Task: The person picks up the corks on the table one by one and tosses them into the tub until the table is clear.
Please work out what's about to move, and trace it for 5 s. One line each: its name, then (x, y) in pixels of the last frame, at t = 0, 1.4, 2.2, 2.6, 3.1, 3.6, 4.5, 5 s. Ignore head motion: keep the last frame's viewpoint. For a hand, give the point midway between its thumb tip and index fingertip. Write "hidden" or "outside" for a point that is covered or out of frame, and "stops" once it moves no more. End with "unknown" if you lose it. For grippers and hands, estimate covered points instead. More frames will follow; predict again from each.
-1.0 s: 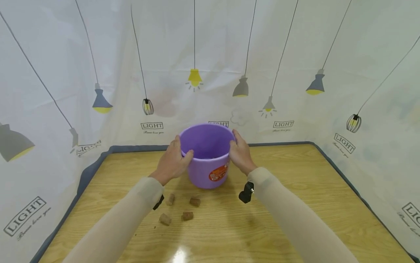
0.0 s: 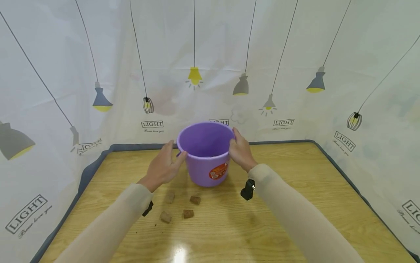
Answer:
light tan cork: (171, 197) (171, 197) (171, 197) (172, 197) (172, 196) (177, 193) (185, 181) (190, 172)
left hand: (181, 144) (180, 176) (176, 190) (174, 195) (174, 196) (180, 191) (188, 182) (195, 170)

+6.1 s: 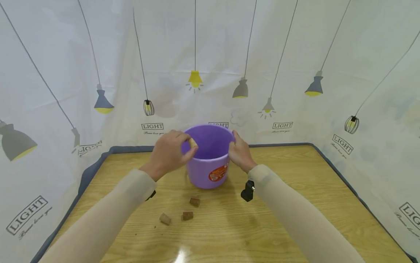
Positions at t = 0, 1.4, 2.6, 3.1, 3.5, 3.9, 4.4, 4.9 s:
left hand: (195, 146) (197, 143) (184, 153) (178, 172) (178, 184) (175, 200) (173, 212) (169, 217)

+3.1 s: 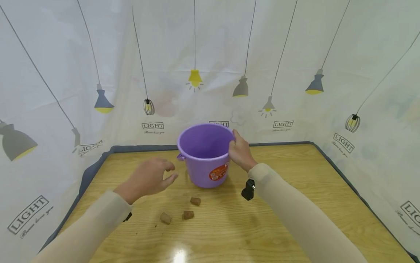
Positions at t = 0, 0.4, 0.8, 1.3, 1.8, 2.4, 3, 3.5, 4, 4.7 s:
light tan cork: (166, 218) (166, 218) (166, 218) (166, 218) (168, 219) (168, 219) (174, 209) (181, 194) (189, 181) (195, 157)
left hand: (178, 172) (179, 184) (176, 199) (173, 211) (169, 216) (168, 215) (175, 205) (183, 194) (189, 181) (196, 158)

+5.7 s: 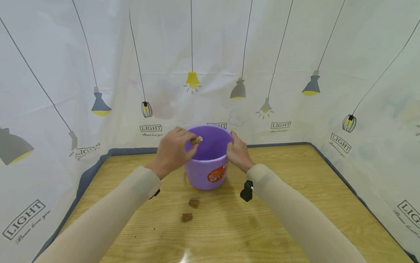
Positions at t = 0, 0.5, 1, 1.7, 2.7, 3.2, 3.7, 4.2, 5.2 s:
left hand: (199, 142) (202, 146) (202, 147) (201, 144) (197, 150) (197, 157) (196, 168) (195, 182) (191, 195)

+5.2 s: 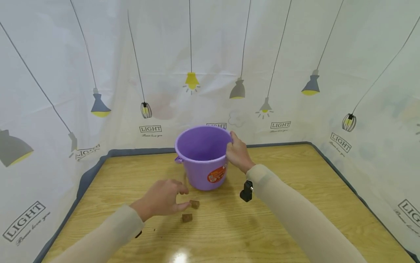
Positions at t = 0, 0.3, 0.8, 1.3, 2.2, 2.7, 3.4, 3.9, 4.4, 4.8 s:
dark brown cork: (187, 218) (187, 218) (187, 218) (188, 217) (190, 213) (195, 201) (198, 188) (202, 177) (203, 160) (204, 152)
left hand: (191, 196) (190, 201) (190, 211) (189, 215) (189, 212) (196, 201) (200, 188) (203, 177) (203, 161) (203, 153)

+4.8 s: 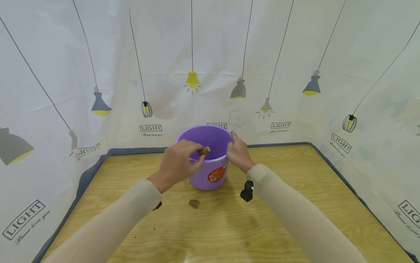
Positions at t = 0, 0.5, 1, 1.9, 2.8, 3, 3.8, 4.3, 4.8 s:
left hand: (204, 153) (202, 147) (203, 146) (203, 146) (205, 145) (206, 147) (210, 155) (209, 164) (207, 173)

